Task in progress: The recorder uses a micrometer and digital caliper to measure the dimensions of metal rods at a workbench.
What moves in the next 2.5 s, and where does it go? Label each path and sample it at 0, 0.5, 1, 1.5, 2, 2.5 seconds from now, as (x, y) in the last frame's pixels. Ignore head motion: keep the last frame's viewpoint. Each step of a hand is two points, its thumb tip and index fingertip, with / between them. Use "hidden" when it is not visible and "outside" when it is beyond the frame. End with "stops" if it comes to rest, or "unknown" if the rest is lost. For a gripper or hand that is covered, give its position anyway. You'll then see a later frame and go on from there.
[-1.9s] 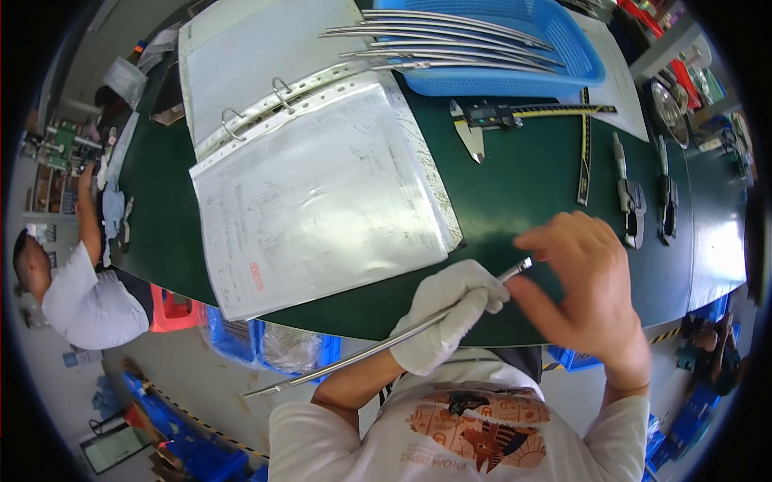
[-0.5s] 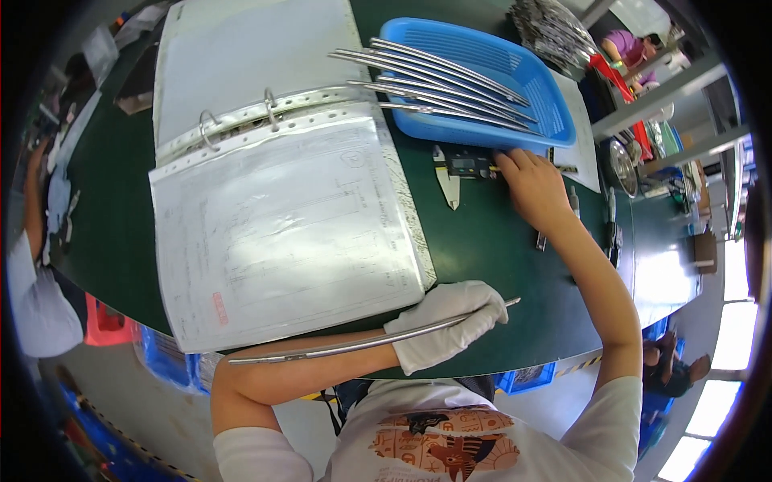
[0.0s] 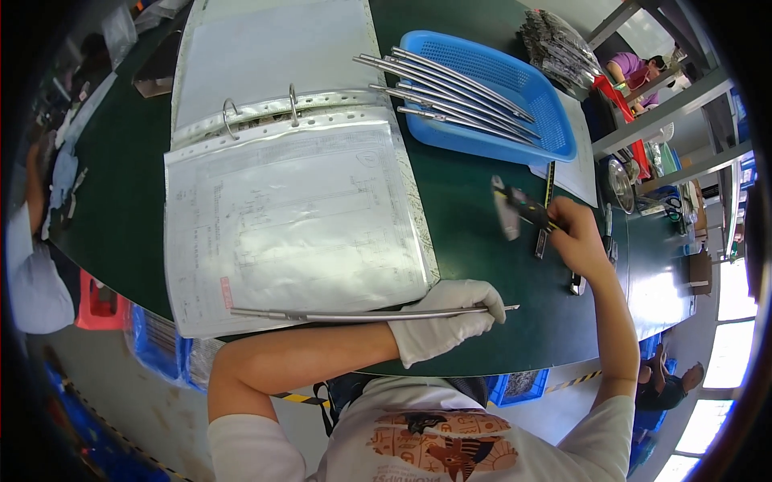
digital caliper: (545, 221) (549, 313) (544, 307) (573, 251) (545, 256) (538, 261)
long steel rod: (376, 316) (409, 278) (362, 274) (358, 294) (376, 297) (360, 302)
left hand: (489, 321)/(494, 320) (487, 315)/(495, 316) (491, 311)/(490, 309) (503, 306)/(497, 304) (495, 319)/(489, 316) (485, 326)/(484, 324)
right hand: (551, 234)/(550, 226) (524, 334)/(527, 339) (527, 322)/(534, 315) (551, 263)/(566, 248) (531, 267)/(545, 252) (522, 275)/(535, 245)

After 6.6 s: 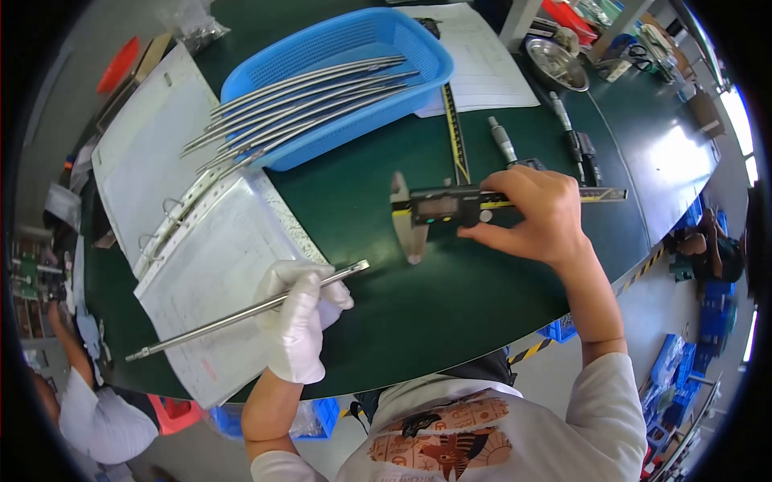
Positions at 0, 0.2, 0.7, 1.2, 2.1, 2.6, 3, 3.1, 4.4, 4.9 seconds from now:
digital caliper: (482, 202) (492, 198) (492, 207) (478, 217) (469, 225) (465, 227) (467, 225) (466, 222) (463, 224) (536, 164)
long steel rod: (251, 311) (250, 298) (258, 291) (265, 288) (269, 280) (267, 283) (267, 282) (266, 284) (265, 281) (214, 154)
left hand: (313, 276)/(324, 274) (315, 266)/(329, 266) (328, 269)/(340, 269) (335, 271)/(344, 274) (333, 270)/(343, 274) (329, 272)/(339, 276) (331, 272)/(341, 276) (330, 273)/(340, 277) (327, 267)/(336, 277) (303, 114)/(313, 120)
right hand: (474, 226)/(496, 191) (486, 223)/(510, 188) (488, 225)/(503, 165) (494, 230)/(486, 170) (472, 236)/(504, 207) (468, 239)/(503, 214) (469, 239)/(502, 213) (470, 238)/(495, 207) (472, 238)/(494, 211) (534, 183)/(555, 159)

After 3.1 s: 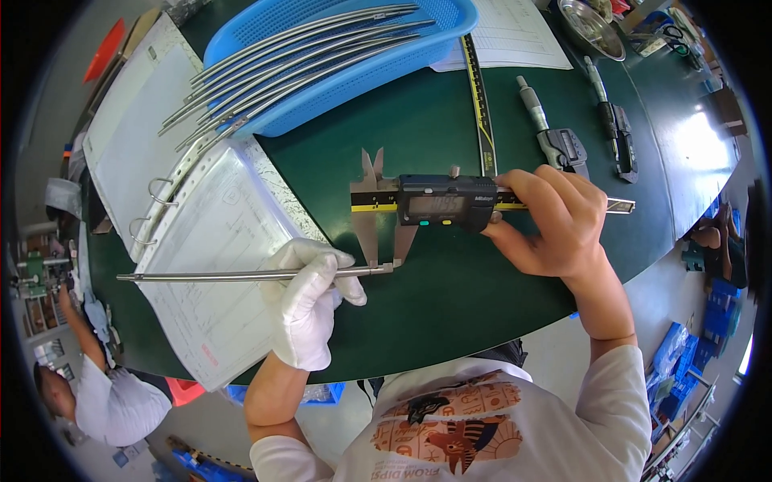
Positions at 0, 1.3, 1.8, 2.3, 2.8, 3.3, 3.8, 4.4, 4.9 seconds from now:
digital caliper: (482, 201) (479, 203) (567, 138) (603, 145) (611, 125) (599, 115) (560, 159) (512, 190) (509, 191)
long steel rod: (255, 276) (253, 273) (181, 140) (296, 55) hidden hidden hidden hidden hidden
long steel rod: hidden hidden hidden hidden hidden (255, 44) (198, 186) (237, 227) (243, 225)
left hand: (325, 260)/(337, 263) (321, 254)/(333, 262) (280, 79)/(296, 85) (356, 4)/outside outside/(334, 6) (278, 37)/(267, 42) (149, 132)/(203, 182) (203, 186)/(251, 230) (211, 184)/(252, 227)
right hand: (487, 218)/(517, 186) (488, 220)/(516, 190) (563, 160)/(589, 134) (592, 169)/(619, 144) (600, 145)/(624, 128) (590, 142)/(616, 122) (552, 179)/(580, 132) (514, 209)/(536, 159) (507, 208)/(528, 162)

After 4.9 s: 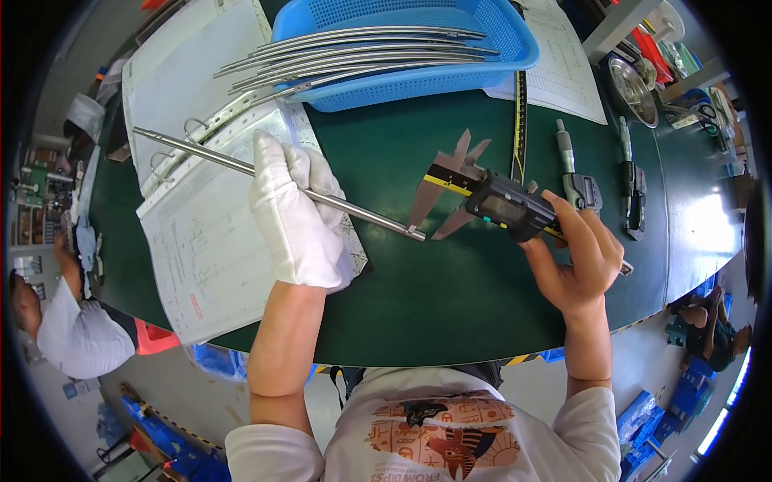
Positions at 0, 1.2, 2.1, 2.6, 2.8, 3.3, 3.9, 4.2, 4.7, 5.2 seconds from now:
digital caliper: (531, 214) (525, 213) (629, 177) (629, 168) (624, 168) (614, 171) (554, 193) (549, 200) (561, 214) (548, 226)
long steel rod: (280, 182) (294, 187) (360, 35) hidden hidden hidden hidden hidden hidden hidden
left hand: (260, 133)/(289, 186) (264, 132)/(293, 185) (383, 9)/(398, 11) (382, 0)/(423, 12) (347, 23)/(339, 26) outside (296, 170)/(331, 224) (288, 182)/(323, 216) (278, 188)/(304, 208) (282, 181)/(306, 203)
right hand: (525, 230)/(554, 193) (522, 234)/(559, 225) (614, 194)/(637, 182) (615, 190)/(638, 181) (611, 188)/(635, 179) (603, 190)/(628, 181) (539, 207)/(583, 217) (537, 219)/(587, 212) (549, 233)/(582, 194) (541, 242)/(572, 195)

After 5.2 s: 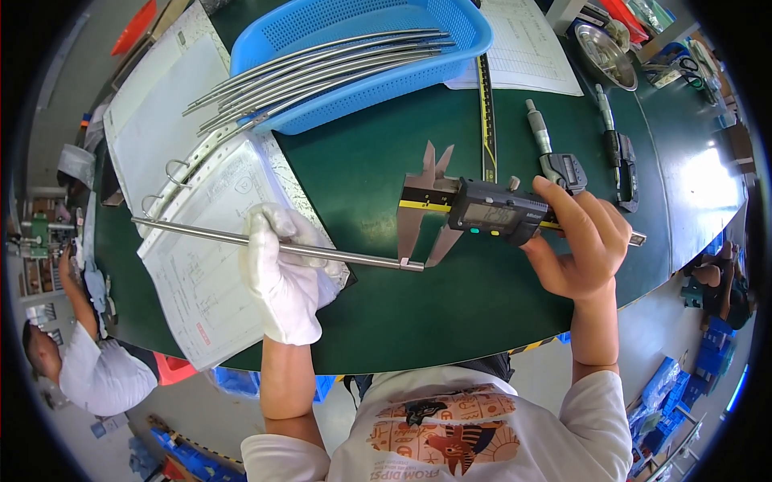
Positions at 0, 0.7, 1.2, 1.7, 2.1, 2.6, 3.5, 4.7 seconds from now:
digital caliper: (525, 217) (518, 213) (514, 216) (505, 207) (555, 151) (362, 221) (438, 192) (433, 192)
long steel rod: (277, 246) (275, 246) (280, 246) (272, 244) (300, 315) (352, 355) (347, 345) (350, 346)
left hand: (253, 215)/(280, 230) (248, 216)/(273, 231) (246, 215)/(281, 229) (248, 212)/(281, 226) (377, 293)/(410, 300) (437, 347)/(449, 340) (434, 331)/(447, 330) (438, 334)/(442, 332)
right hand: (520, 234)/(546, 181) (515, 230)/(552, 201) (512, 232)/(555, 221) (506, 226)/(544, 208) (553, 175)/(570, 152) (365, 246)/(382, 213) (434, 208)/(466, 187) (436, 212)/(457, 179)

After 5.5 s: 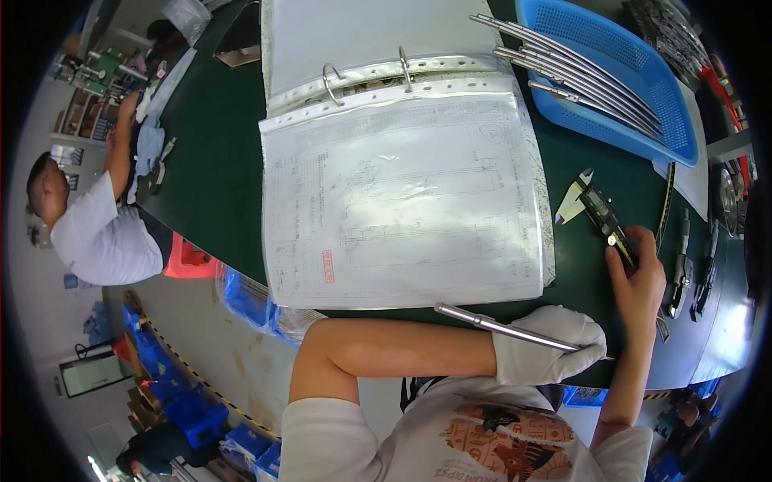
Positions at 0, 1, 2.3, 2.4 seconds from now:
right hand: (614, 251)/(630, 233) (614, 251)/(630, 234) (624, 238)/(631, 225) (623, 240)/(631, 228)

